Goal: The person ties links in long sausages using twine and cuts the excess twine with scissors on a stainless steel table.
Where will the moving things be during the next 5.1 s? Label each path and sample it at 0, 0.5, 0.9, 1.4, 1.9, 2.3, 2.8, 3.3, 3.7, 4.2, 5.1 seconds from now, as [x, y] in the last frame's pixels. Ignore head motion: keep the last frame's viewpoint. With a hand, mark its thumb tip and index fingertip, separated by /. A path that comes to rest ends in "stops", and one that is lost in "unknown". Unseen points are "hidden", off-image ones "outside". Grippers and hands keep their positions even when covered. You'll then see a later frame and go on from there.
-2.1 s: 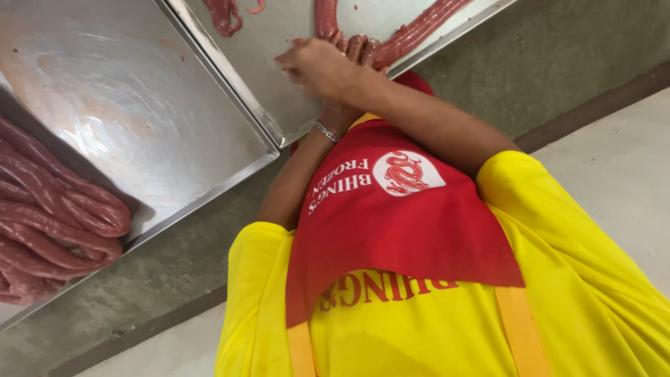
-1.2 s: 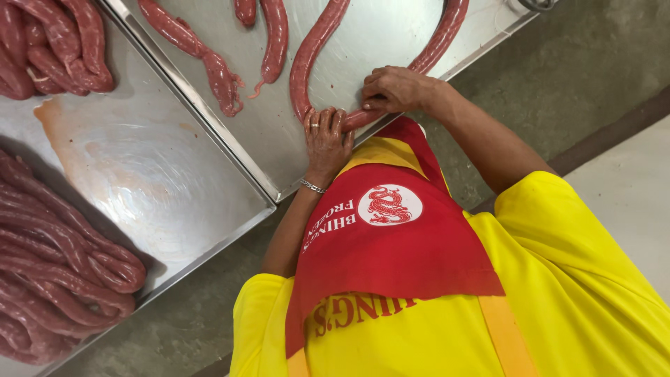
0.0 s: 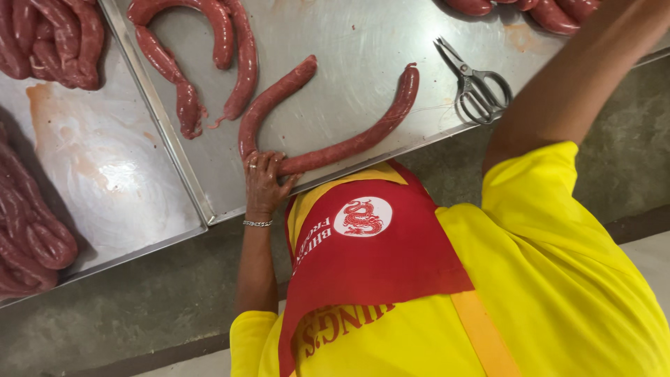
long red sausage: [301, 163] [303, 157] [315, 148] [279, 165] [275, 156] [277, 157] [275, 160] [283, 153] [278, 164] [272, 162] [306, 134]
gray-handled scissors: [468, 75] [468, 75] [478, 76] [461, 71] [456, 63] [456, 63] [453, 49] [459, 51] [421, 113] [411, 123] [468, 67]
thin white twine: hidden hidden hidden [417, 106] [386, 131] [503, 133] hidden hidden hidden hidden [391, 118]
left hand: [298, 176]/[281, 156] [296, 171]/[285, 152] [323, 162]/[302, 129] [359, 129]/[358, 123] [351, 136]/[354, 135] [367, 121]/[366, 117] [366, 87]/[364, 88] [355, 81]/[357, 82] [358, 88]/[363, 89] [360, 91]/[363, 92] [375, 105]/[379, 103]

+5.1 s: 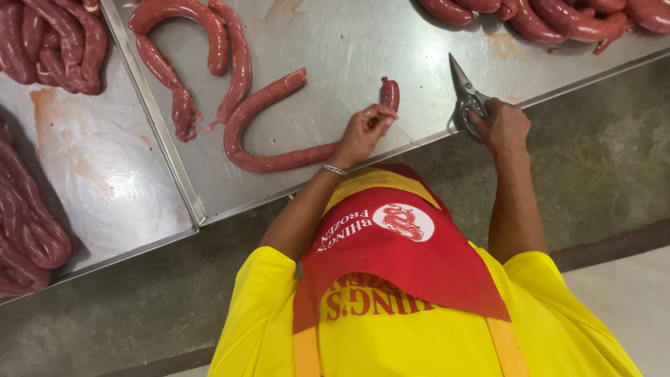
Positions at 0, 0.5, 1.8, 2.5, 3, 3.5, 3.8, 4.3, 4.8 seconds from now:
long red sausage: [288, 161] [288, 161] [288, 161] [288, 161] [288, 161] [263, 162] [253, 167] [230, 167] [228, 172]
gray-handled scissors: [470, 94] [501, 59] stops
left hand: [392, 120]/[396, 119] [372, 110]/[376, 105] [366, 135]/[369, 132] [366, 135]/[369, 136] [364, 139]/[366, 137] [278, 147]/[267, 136] [277, 174]/[260, 156] [252, 161]/[254, 156] [277, 178]/[267, 157]
right hand: [468, 115]/[484, 114] [374, 121]/[365, 115] [387, 141]/[377, 122] [365, 147]/[380, 139] [392, 127]/[383, 102] [434, 114]/[460, 80] [377, 131]/[397, 82] [336, 143]/[344, 110] [308, 165]/[321, 128]

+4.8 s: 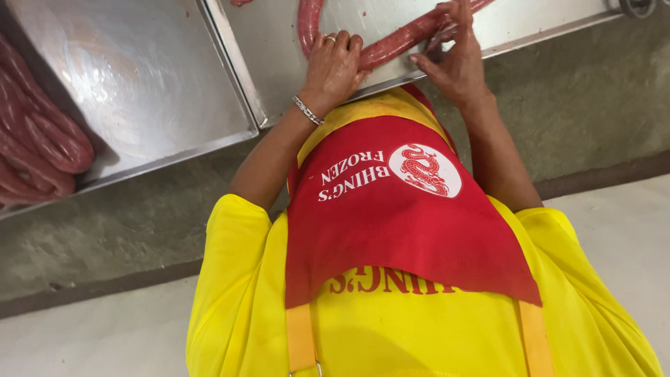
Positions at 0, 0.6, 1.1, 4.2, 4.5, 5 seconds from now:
long red sausage: [375, 54] [377, 40] [373, 39] [381, 7] [379, 10] [376, 12]
thin white twine: hidden [398, 53] hidden hidden [396, 30] [437, 28]
left hand: [367, 74]/[358, 42] [355, 47]/[360, 37] [351, 48]/[355, 31] [379, 14]/[381, 44] [376, 14]/[379, 45] [381, 19]/[382, 41]
right hand: [413, 58]/outside [388, 84]/[421, 6] [391, 88]/[427, 2] [430, 2]/outside [403, 56]/[408, 23] [509, 36]/[501, 47]

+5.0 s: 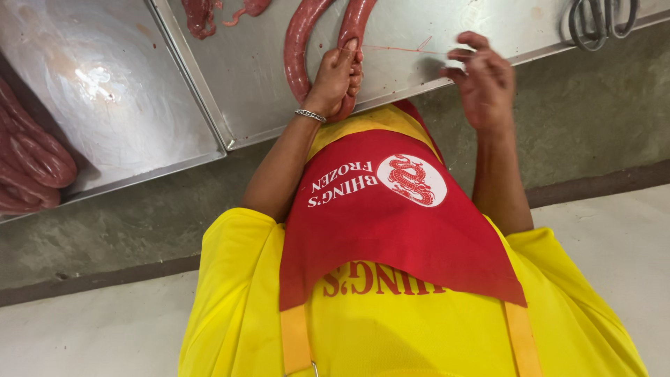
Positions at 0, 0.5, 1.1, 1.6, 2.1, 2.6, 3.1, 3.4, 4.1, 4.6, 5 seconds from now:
long red sausage: [352, 34] [350, 30] [348, 34] [336, 21] [351, 26] [353, 12] [361, 34] [353, 31] [345, 20] [332, 28] [339, 23]
thin white twine: [406, 50] [456, 95] [475, 88] [423, 64] [381, 45] [506, 106] [480, 104] [463, 103] [426, 99] [405, 75] [389, 56]
left hand: [355, 41]/[358, 60] [351, 38]/[353, 61] [348, 47]/[350, 59] [345, 42]/[351, 51] [358, 40]/[360, 46] [351, 33]/[358, 49] [362, 48]/[365, 66] [345, 28]/[368, 51] [351, 47]/[358, 42] [340, 58]/[340, 59] [350, 60]/[356, 46]
right hand: [470, 60]/[464, 69] [514, 120]/[510, 123] [563, 86]/[558, 79] [366, 76]/[332, 31] [506, 95]/[496, 86] [548, 131]/[544, 137] [387, 25]/outside [397, 60]/[373, 13] [518, 133]/[511, 132] [579, 37]/[570, 44] [384, 20]/outside

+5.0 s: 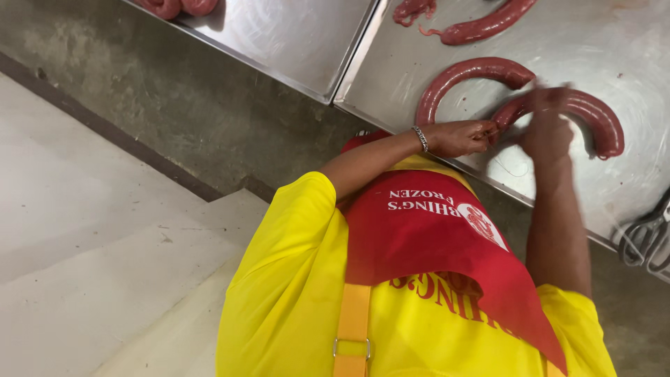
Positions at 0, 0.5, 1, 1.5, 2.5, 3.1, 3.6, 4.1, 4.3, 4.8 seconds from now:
long red sausage: [500, 119] [502, 105] [505, 119] [489, 125] [489, 112] [492, 118] [427, 137] [455, 138] [462, 133] [455, 123]
gray-handled scissors: [657, 225] [657, 225] [657, 225] [657, 225] [657, 225] [657, 225] [657, 225] [657, 225] [657, 225] [616, 219]
thin white twine: [505, 168] [596, 255] [508, 217] [502, 194] [490, 150] [524, 242] [578, 288] [535, 285] [538, 288] hidden
left hand: [485, 148]/[494, 142] [507, 119]/[498, 132] [498, 135]/[497, 138] [480, 148]/[481, 148] [486, 126]/[481, 136] [491, 127]/[486, 132] [473, 162]/[465, 163] [478, 162]/[473, 163] [476, 155]/[480, 152] [450, 124]/[455, 131]
right hand: [517, 142]/[561, 93] [519, 194]/[527, 166] [559, 283]/[551, 271] [626, 261]/[625, 269] [535, 236]/[532, 225] [552, 274]/[547, 279] [633, 339]/[624, 342] [567, 356]/[562, 355] [569, 356]/[568, 360] [606, 240]/[632, 222]

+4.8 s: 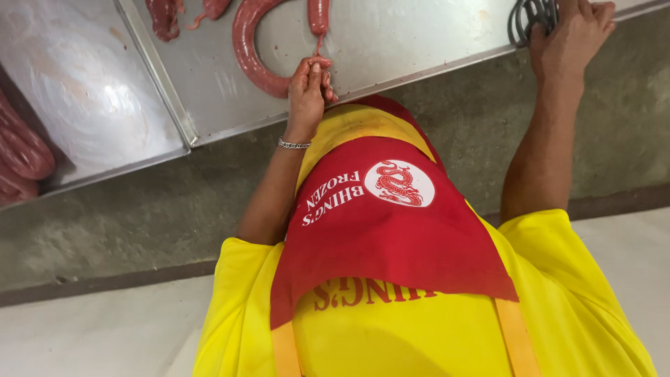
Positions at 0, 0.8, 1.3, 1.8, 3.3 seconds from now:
long red sausage: [319, 61] [318, 61] [329, 51] [318, 28] [346, 22]
gray-handled scissors: [538, 10] [362, 72] [375, 58] outside outside
left hand: [318, 64]/[329, 66] [319, 62]/[326, 71] [320, 54]/[330, 62] [345, 48]/[357, 44] [327, 49]/[340, 50]
right hand: [549, 36]/outside [384, 101]/[403, 68] [398, 81]/[417, 67] [528, 0]/outside [362, 59]/[359, 53]

